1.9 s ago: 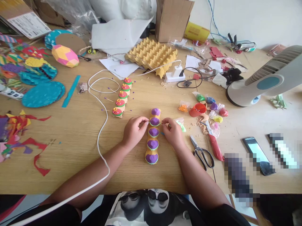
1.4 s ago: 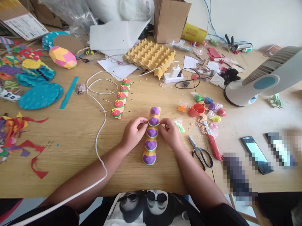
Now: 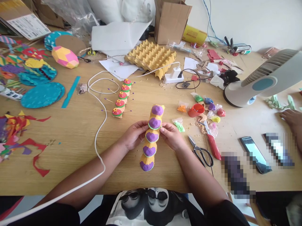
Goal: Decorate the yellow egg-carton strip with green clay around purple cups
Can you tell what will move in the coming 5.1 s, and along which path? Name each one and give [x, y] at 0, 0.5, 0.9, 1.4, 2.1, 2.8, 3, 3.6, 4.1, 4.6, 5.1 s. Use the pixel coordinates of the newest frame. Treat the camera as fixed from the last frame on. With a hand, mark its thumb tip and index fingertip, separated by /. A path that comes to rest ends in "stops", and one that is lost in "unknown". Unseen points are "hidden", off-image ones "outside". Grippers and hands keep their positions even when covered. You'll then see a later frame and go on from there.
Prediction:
right hand: [160, 129]/[159, 126] [160, 129]/[159, 127] [162, 126]/[160, 129] [159, 131]/[156, 129] stops

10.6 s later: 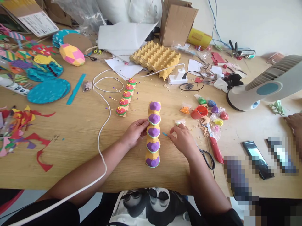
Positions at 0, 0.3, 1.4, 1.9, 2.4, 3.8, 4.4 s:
yellow egg-carton strip with purple cups: [154, 134] [154, 134] [154, 137] [155, 139] [155, 139] [153, 140] [153, 142]
left hand: [150, 121]/[152, 122] [150, 122]/[152, 123] [152, 125]/[155, 124] [153, 126]/[155, 126] [152, 125]/[154, 125] [151, 125]/[154, 126] [152, 127]/[155, 129]
right hand: [170, 134]/[171, 134] [170, 134]/[170, 136] [163, 131]/[164, 133] stops

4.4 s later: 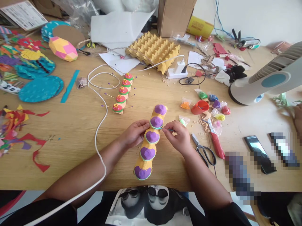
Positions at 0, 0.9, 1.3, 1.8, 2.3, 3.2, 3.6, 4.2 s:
small blue sculpting tool: [163, 129] [164, 129] [166, 131] [169, 131] [166, 131] [171, 120] [171, 125] [172, 124]
right hand: [164, 129]/[165, 131] [164, 129]/[165, 131] [162, 130]/[165, 132] [162, 130]/[167, 132] [163, 130]/[168, 133] [171, 123]/[170, 127] [164, 126]/[162, 126] [165, 126]/[169, 132]

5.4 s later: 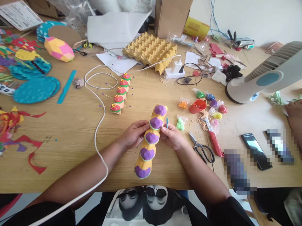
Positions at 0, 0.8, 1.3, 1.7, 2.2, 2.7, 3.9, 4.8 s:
small blue sculpting tool: [168, 124] [166, 125] [167, 124] [167, 124] [168, 126] [168, 128] [161, 127] [161, 128]

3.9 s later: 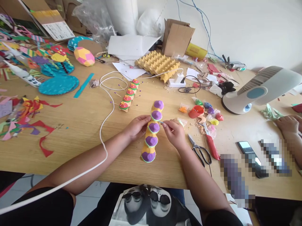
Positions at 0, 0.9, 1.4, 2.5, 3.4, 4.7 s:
yellow egg-carton strip with purple cups: [153, 131] [156, 133] [155, 131] [158, 132] [157, 133] [154, 137]
right hand: [163, 124]/[160, 126] [161, 125]/[163, 131] [164, 125]/[164, 128] [163, 125]/[164, 129] [166, 122]/[167, 126] [162, 124]/[162, 126]

